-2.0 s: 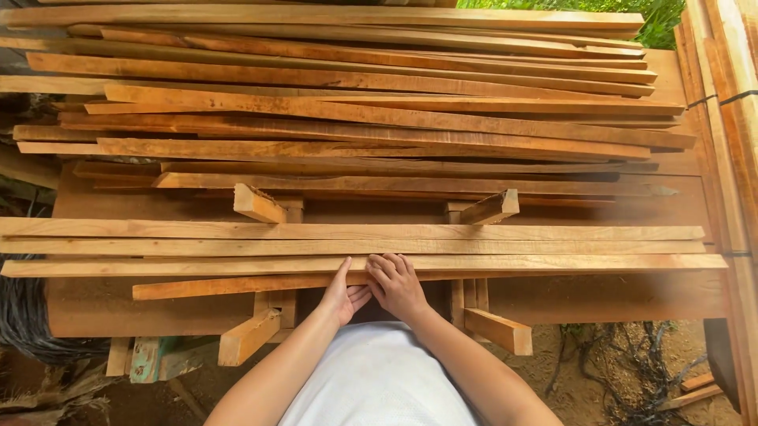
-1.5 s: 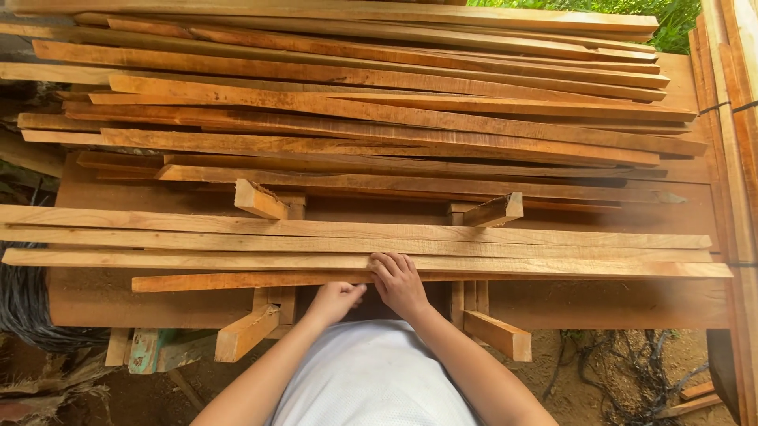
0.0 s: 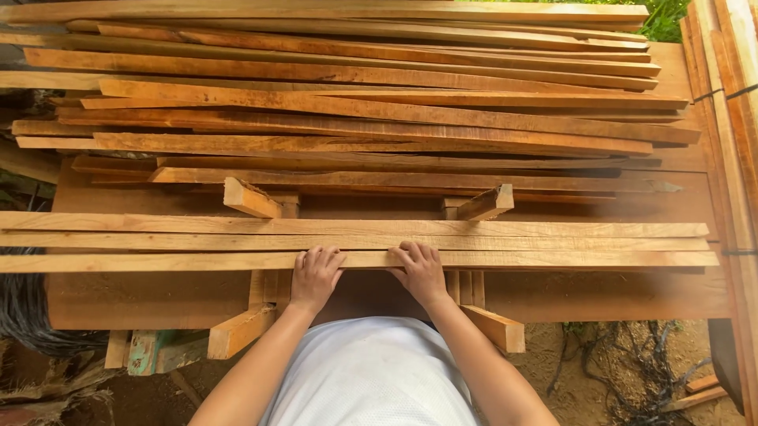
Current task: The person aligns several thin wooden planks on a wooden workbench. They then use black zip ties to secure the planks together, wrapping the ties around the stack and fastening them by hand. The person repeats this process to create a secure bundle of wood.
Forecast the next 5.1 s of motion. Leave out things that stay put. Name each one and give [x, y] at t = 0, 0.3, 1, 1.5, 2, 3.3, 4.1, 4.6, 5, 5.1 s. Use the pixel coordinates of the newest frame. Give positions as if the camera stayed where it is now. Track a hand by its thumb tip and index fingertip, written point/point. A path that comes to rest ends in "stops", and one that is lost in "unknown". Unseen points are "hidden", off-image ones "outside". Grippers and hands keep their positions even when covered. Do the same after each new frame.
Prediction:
bundle of pale wooden planks: [352, 245] [354, 247] [359, 243] [354, 245] [350, 246] [357, 247] [360, 242] [362, 246] [372, 245] [356, 244]
left hand: [340, 271]/[343, 255] [343, 273]/[345, 232] [350, 269]/[363, 226] [372, 287]/[359, 295] [364, 233]/[362, 249] [367, 273]/[365, 220] [389, 274]/[385, 214] [414, 257]/[397, 233] [412, 256]/[406, 227] [405, 243]/[403, 218]
right hand: [389, 269]/[391, 249] [391, 276]/[403, 221] [401, 273]/[387, 219] [393, 274]/[387, 220] [365, 226]/[393, 231] [388, 275]/[391, 216] [421, 256]/[411, 271] [430, 224]/[421, 251] [428, 227]/[419, 254] [425, 223]/[407, 257]

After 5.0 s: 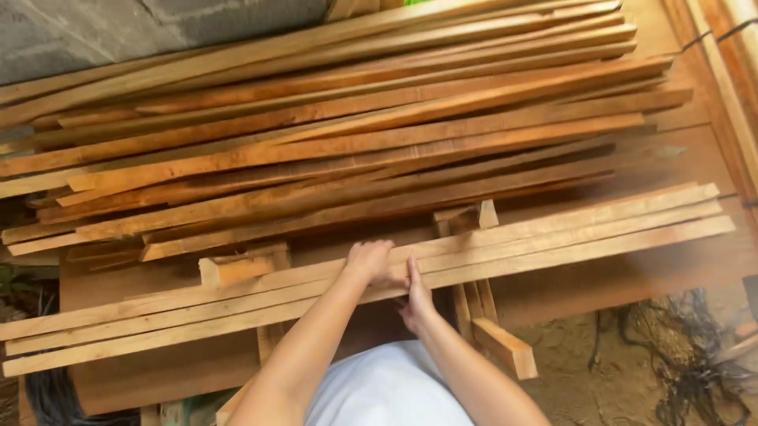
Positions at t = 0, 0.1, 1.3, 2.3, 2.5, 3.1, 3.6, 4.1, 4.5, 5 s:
bundle of pale wooden planks: [359, 279] [342, 282] [325, 286] [330, 298] [329, 295] [322, 292] [334, 292] [343, 290] [338, 287] [340, 282]
left hand: [401, 285]/[392, 253] [392, 274]/[387, 247] [303, 297]/[316, 316] [360, 289]/[369, 286] [351, 286]/[357, 282] [329, 283]/[321, 288] [372, 338]/[364, 333] [349, 311]/[349, 263] [346, 301]/[353, 272] [364, 311]/[344, 273]
right hand: [412, 258]/[410, 280] [407, 255]/[397, 285] [339, 272]/[362, 259] [358, 284]/[374, 271] [350, 279]/[370, 269] [327, 282]/[343, 268] [378, 324]/[372, 255] [389, 319]/[376, 256] [395, 307]/[380, 264] [384, 310]/[380, 252]

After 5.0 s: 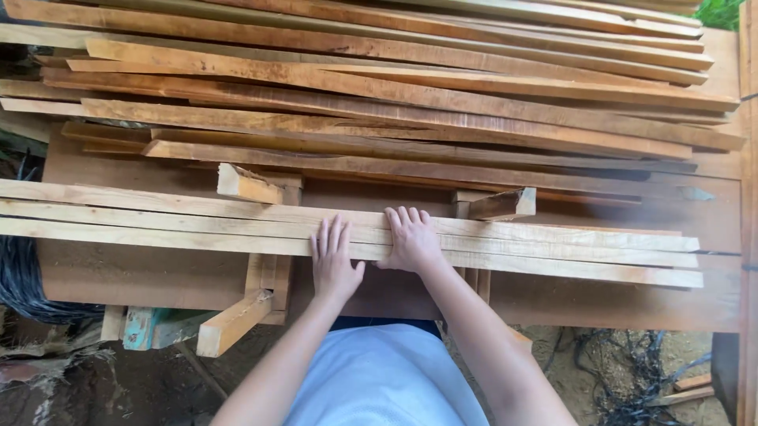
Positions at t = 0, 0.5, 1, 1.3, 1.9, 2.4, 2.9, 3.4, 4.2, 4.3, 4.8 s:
bundle of pale wooden planks: [340, 234] [327, 235] [307, 237] [302, 238] [309, 234] [301, 243] [275, 230] stops
left hand: [361, 265]/[349, 223] [367, 255]/[334, 227] [343, 247]/[320, 221] [272, 257]/[268, 219] [261, 260]/[260, 223] [240, 244]/[244, 228] [158, 247]/[155, 221] [110, 252]/[112, 240] [46, 277]/[35, 270] [58, 276]/[50, 273] [43, 277]/[32, 272]
right hand: [382, 267]/[389, 210] [378, 266]/[383, 208] [357, 273]/[369, 212] [294, 263]/[299, 234] [295, 262]/[302, 230] [254, 272]/[247, 254] [185, 240]/[191, 217] [117, 236]/[121, 231] [61, 273]/[74, 269] [66, 277]/[79, 266] [100, 264]/[95, 266]

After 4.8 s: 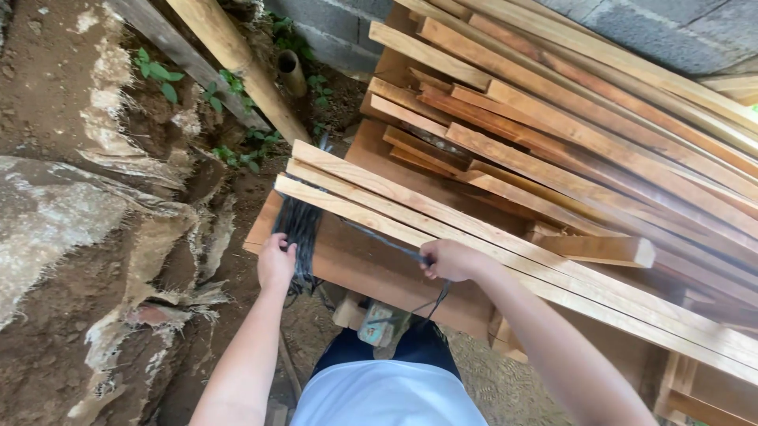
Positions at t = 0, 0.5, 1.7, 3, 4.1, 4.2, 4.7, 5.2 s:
black plastic tie strip: [426, 260] [498, 265] [508, 283] [499, 265] [496, 247] [498, 256] [517, 251] [503, 264]
left hand: [294, 248]/[286, 240] [433, 255]/[439, 256] [420, 266]/[442, 260] [489, 314]/[493, 317] [498, 258]/[505, 269] [513, 260]/[511, 271] [523, 243]/[510, 249] [508, 269]/[501, 270]
right hand: [430, 270]/[424, 270] [500, 278]/[499, 280] [473, 207]/[475, 231] [520, 235]/[514, 233] [507, 265]/[498, 255] [504, 263]/[498, 258] [519, 274]/[524, 281] [510, 253]/[508, 262]

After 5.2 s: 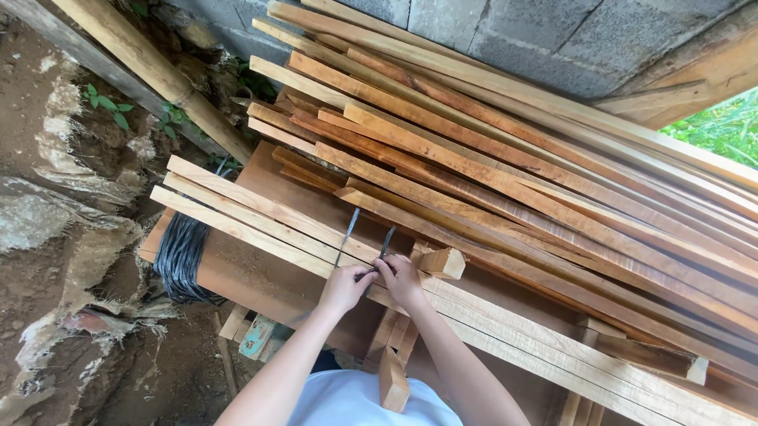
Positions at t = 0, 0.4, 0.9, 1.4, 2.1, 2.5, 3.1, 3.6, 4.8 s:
black plastic tie strip: [372, 271] [372, 269] [375, 276] [382, 267] [386, 268] stops
left hand: [375, 276]/[372, 278] [374, 269]/[375, 271] [373, 271]/[372, 269] [377, 267]/[375, 282] [385, 277]/[385, 297] [377, 253]/[377, 263] [387, 266]/[386, 281] [385, 264]/[386, 278] [394, 260]/[393, 271]
right hand: [377, 261]/[377, 270] [381, 275]/[374, 261] [380, 282]/[379, 272] [396, 237]/[384, 247] [398, 238]/[398, 248] [399, 237]/[398, 248] [389, 263]/[387, 252] [388, 251]/[388, 253] [396, 228]/[389, 241]

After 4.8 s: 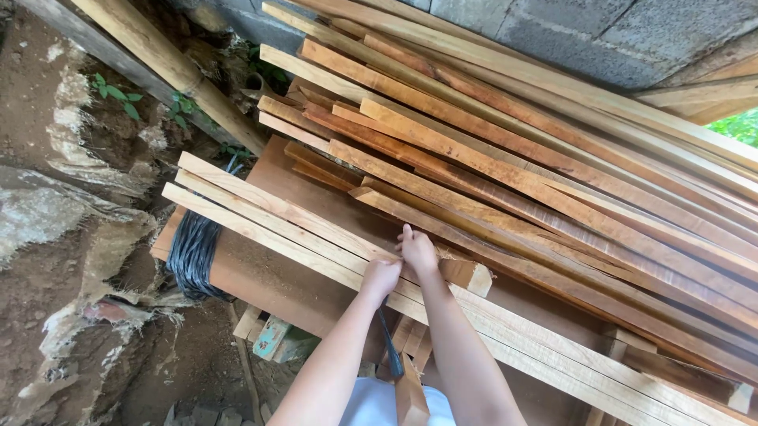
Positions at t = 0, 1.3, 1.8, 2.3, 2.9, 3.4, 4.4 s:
left hand: [403, 263]/[402, 274] [398, 261]/[397, 273] [394, 265]/[396, 273] [397, 263]/[400, 273] [396, 263]/[400, 276] [395, 268]/[395, 283] [404, 206]/[396, 213]
right hand: [405, 228]/[398, 241] [397, 254]/[395, 256] [395, 242]/[396, 252] [406, 231]/[396, 241] [401, 237]/[395, 244] [401, 232]/[396, 241] [394, 246]/[392, 251]

